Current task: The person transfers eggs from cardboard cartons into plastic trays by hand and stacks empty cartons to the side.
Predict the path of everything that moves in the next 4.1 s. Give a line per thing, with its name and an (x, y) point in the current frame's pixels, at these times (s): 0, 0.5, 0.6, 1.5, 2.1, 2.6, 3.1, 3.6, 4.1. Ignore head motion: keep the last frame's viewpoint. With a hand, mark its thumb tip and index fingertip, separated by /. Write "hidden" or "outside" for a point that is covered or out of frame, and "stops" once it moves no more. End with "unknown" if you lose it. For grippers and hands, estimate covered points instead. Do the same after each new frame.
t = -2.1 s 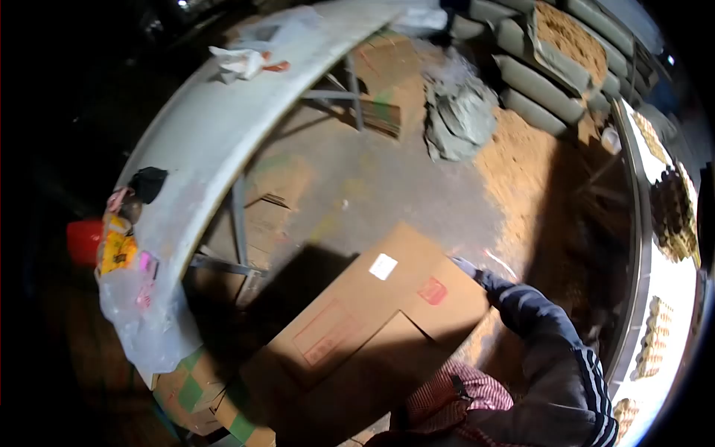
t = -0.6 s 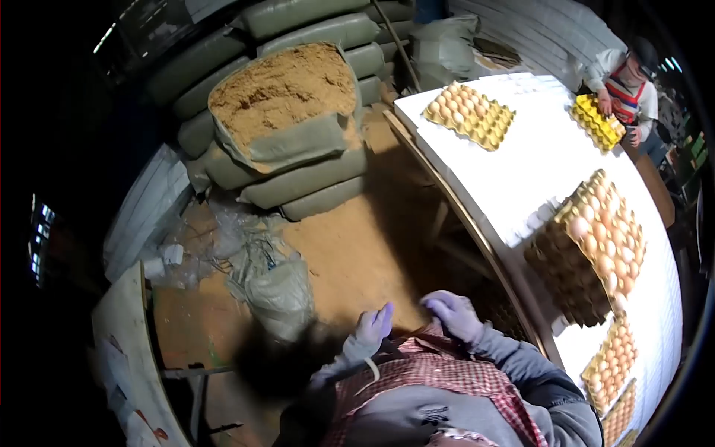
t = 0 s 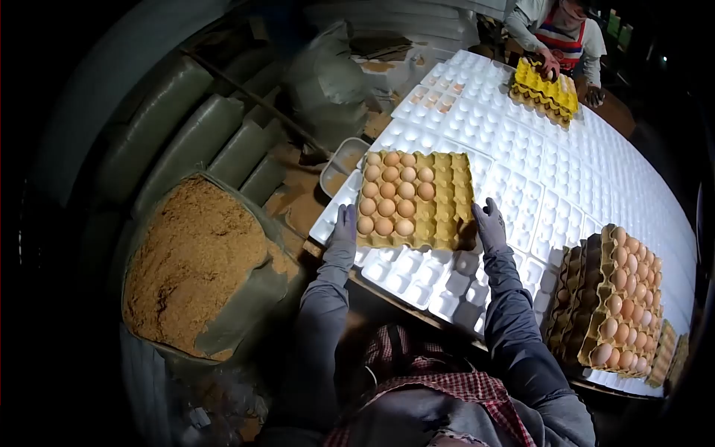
cardboard egg carton: (416, 200) (443, 210) (464, 230) (477, 263) stops
pair of brown eggs: (374, 226) (396, 249) (416, 265) (439, 269) (401, 265) (367, 229) (377, 216) stops
handful of brown eggs: (397, 212) (427, 236) (449, 255) (469, 270) (452, 256) (392, 231) (398, 231) stops
handful of brown eggs: hidden hidden hidden hidden hidden hidden (441, 251) (441, 238) (419, 212)
handful of brown eggs: hidden hidden hidden hidden hidden hidden (464, 255) (504, 243) (476, 223)
left hand: (349, 210)/(348, 204) (382, 226)/(383, 211) (404, 237)/(409, 218) (433, 301)/(441, 282) (407, 281)/(404, 256) (364, 219)/(363, 207) (427, 269)/(440, 252) (436, 256)/(447, 237) (426, 221)/(420, 200)
right hand: (473, 208)/(485, 201) (503, 230)/(503, 230) (527, 258)/(526, 256) (465, 290)/(471, 272) (440, 271)/(450, 245) (394, 219)/(395, 203) (458, 260)/(463, 238) (498, 237)/(503, 221) (457, 230)/(471, 210)

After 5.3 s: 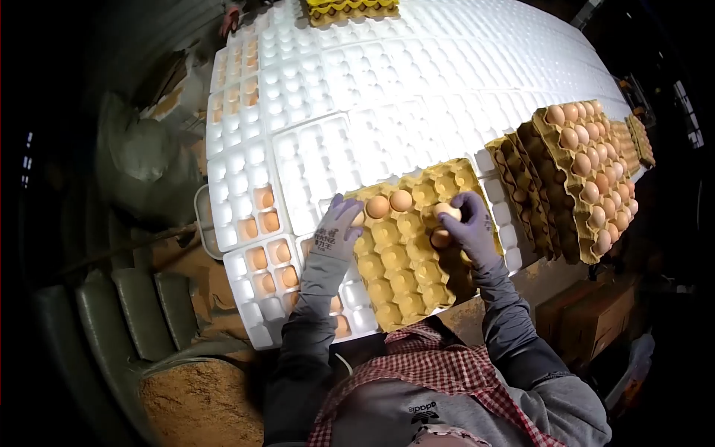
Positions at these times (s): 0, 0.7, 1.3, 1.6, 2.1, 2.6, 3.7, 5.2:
cardboard egg carton: (419, 242) (419, 242) (419, 242) (419, 242) (543, 131) (582, 86) (550, 91) (550, 91)
cardboard egg carton: (590, 173) (590, 173) (590, 173) (590, 173) (590, 173) (590, 173) (438, 260) (426, 242)
pair of brown eggs: (363, 212) (346, 248) (293, 196) (298, 201) stops
handful of brown eggs: (446, 220) (407, 192) (315, 166) (315, 159) stops
left hand: (357, 227)/(356, 199) (321, 236)/(339, 226) (301, 184)/(283, 167) (304, 192)/(282, 175) (355, 213)/(350, 164) (571, 212)/(557, 183) (395, 300)/(366, 272) (417, 318)/(406, 293)
right hand: (449, 214)/(456, 204) (415, 213)/(403, 187) (303, 164)/(298, 151) (327, 147)/(325, 119) (620, 142)/(610, 105) (606, 117)/(605, 96) (516, 243)/(504, 229) (457, 295)/(448, 276)

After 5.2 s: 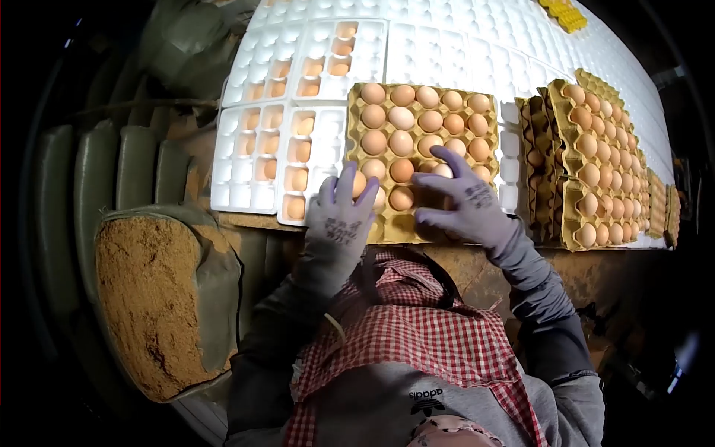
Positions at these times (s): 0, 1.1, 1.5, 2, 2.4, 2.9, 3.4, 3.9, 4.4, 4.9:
handful of brown eggs: (355, 187) (245, 197) (245, 197) (245, 197) (245, 197) hidden hidden hidden hidden hidden
handful of brown eggs: (438, 190) (231, 162) (231, 162) (231, 162) (231, 162) hidden hidden hidden hidden hidden
handful of brown eggs: hidden hidden (357, 164) (367, 133) (362, 97) (218, 123) (212, 112) (245, 47) hidden hidden
handful of brown eggs: hidden hidden (399, 163) (406, 144) (407, 102) (237, 83) (234, 68) (240, 61) (247, 53) (247, 53)
handful of brown eggs: hidden hidden hidden hidden hidden hidden hidden hidden (372, 90) (425, 92)
handful of brown eggs: hidden hidden hidden hidden hidden hidden hidden hidden (410, 101) (482, 112)
left hand: (376, 221)/(372, 183) (224, 187)/(212, 177) (353, 194)/(354, 158) (374, 154)/(377, 119) (372, 134)/(372, 96) (235, 126)/(217, 114) (221, 109)/(211, 99) (255, 33)/(252, 29) (364, 96)/(374, 63) (430, 99)/(433, 76)
right hand: (428, 210)/(424, 181) (216, 163)/(207, 149) (397, 185)/(388, 158) (401, 155)/(405, 136) (406, 132)/(404, 105) (233, 104)/(238, 75) (228, 56)/(229, 47) (291, 90)/(293, 84) (405, 101)/(400, 76) (476, 98)/(487, 95)

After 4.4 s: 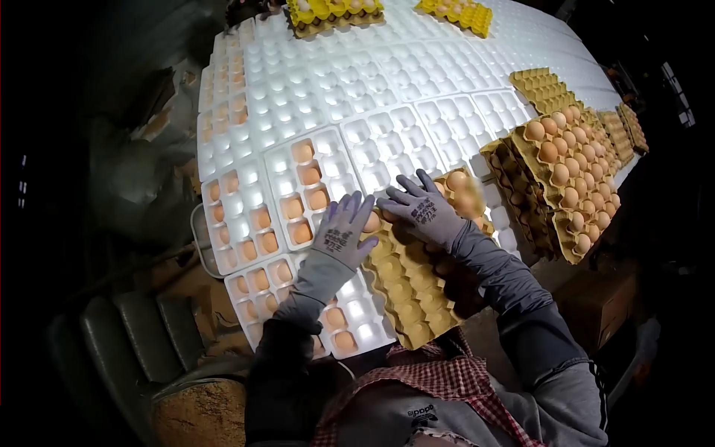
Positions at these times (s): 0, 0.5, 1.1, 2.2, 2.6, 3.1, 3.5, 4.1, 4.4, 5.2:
handful of brown eggs: (368, 221) (415, 204) (412, 209) (297, 160) (294, 167) (294, 167) (294, 167) hidden hidden hidden
handful of brown eggs: (400, 210) (460, 184) (444, 188) (342, 189) (342, 189) (342, 189) (342, 189) hidden hidden hidden
handful of brown eggs: hidden hidden hidden hidden (436, 221) (442, 249) (442, 265) (223, 235) (214, 194) hidden
handful of brown eggs: hidden hidden hidden (449, 213) (505, 199) (514, 224) (463, 234) (255, 184) (231, 150) hidden
left hand: (363, 230)/(356, 193) (421, 207)/(415, 184) (431, 224)/(422, 212) (306, 161)/(300, 150) (450, 224)/(454, 200) (450, 254)/(442, 235) (454, 275)/(444, 253) (236, 228)/(224, 220) (215, 189)/(203, 179) (470, 264)/(472, 240)
right hand: (400, 218)/(386, 197) (456, 183)/(460, 168) (430, 200)/(442, 184) (421, 215)/(424, 194) (510, 196)/(498, 187) (526, 219)/(508, 200) (452, 242)/(469, 231) (254, 198)/(247, 181) (221, 154)/(222, 146) (486, 253)/(486, 236)

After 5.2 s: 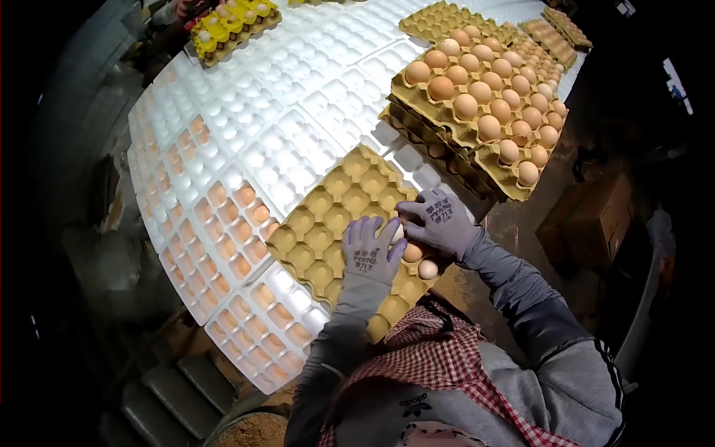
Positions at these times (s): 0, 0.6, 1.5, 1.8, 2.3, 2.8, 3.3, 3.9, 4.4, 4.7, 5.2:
cardboard egg carton: (352, 237) (352, 237) (352, 237) (352, 237) (352, 237) (353, 240) outside (457, 31) (457, 24) stops
handful of brown eggs: (389, 235) (419, 259) (185, 267) (144, 251) (165, 198) hidden hidden hidden hidden hidden hidden
handful of brown eggs: (416, 227) (445, 241) (200, 216) (161, 198) (180, 175) hidden hidden hidden hidden hidden hidden
handful of brown eggs: hidden hidden hidden hidden hidden hidden hidden (484, 220) (485, 194) (456, 204) (482, 155)
thin piece of straw: hidden hidden hidden hidden hidden hidden hidden (483, 190) (512, 183) (528, 179) hidden
left hand: (395, 243)/(386, 219) (429, 266)/(419, 246) (188, 266)/(179, 264) (149, 242)/(140, 241) (177, 192)/(169, 184) (195, 184)/(184, 172) (295, 234)/(277, 220) (355, 239)/(333, 234) (539, 188)/(529, 161) (528, 186)/(505, 169) (543, 163)/(528, 137)
right hand: (411, 225)/(407, 206) (454, 235)/(441, 218) (208, 233)/(198, 211) (162, 209)/(153, 201) (179, 178)/(176, 170) (404, 290)/(373, 291) (528, 31)/outside (510, 38)/(487, 30) (547, 153)/(531, 134) (593, 163)/(581, 157) (563, 137)/(556, 123)

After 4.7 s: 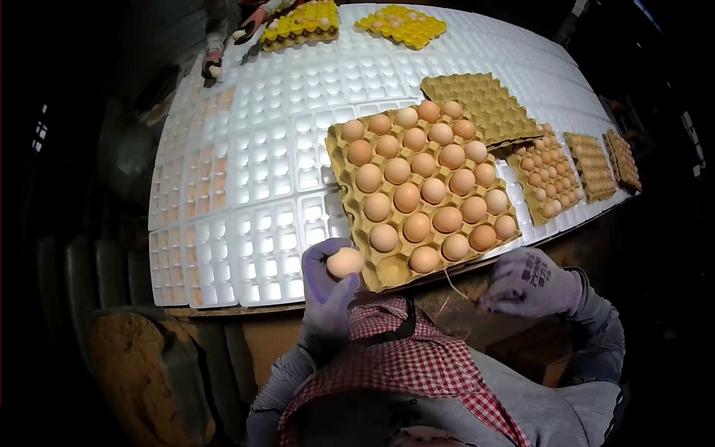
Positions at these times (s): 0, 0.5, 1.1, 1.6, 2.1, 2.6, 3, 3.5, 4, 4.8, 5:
handful of brown eggs: (344, 263) (386, 232) (399, 242) (277, 306) (268, 270) (262, 264) (262, 264) (262, 264) (262, 264) hidden hidden
handful of brown eggs: hidden (474, 246) (495, 182) (442, 178) (289, 276) (287, 262) (287, 262) (287, 262) (287, 262) hidden hidden
handful of brown eggs: hidden hidden hidden hidden hidden hidden (374, 190) (365, 176) (362, 166) (232, 274) (245, 275)
handful of brown eggs: hidden hidden hidden hidden hidden hidden (409, 226) (417, 195) (419, 153) (233, 241) (246, 235)
left hand: (358, 275)/(346, 246) (402, 266)/(396, 231) (415, 273)/(401, 235) (289, 316)/(269, 297) (267, 270)/(258, 251) (250, 247)/(247, 231) (390, 228)/(385, 188) (373, 197)/(372, 163) (381, 201)/(355, 166) (228, 267)/(219, 256) (225, 245)/(216, 232)
right hand: (492, 303)/(475, 288) (471, 256)/(467, 236) (482, 187)/(472, 156) (441, 197)/(432, 174) (286, 281)/(282, 266) (271, 269)/(252, 251) (414, 256)/(395, 239) (419, 210)/(410, 192) (413, 187)/(408, 147) (221, 236)/(220, 226) (237, 234)/(232, 219)

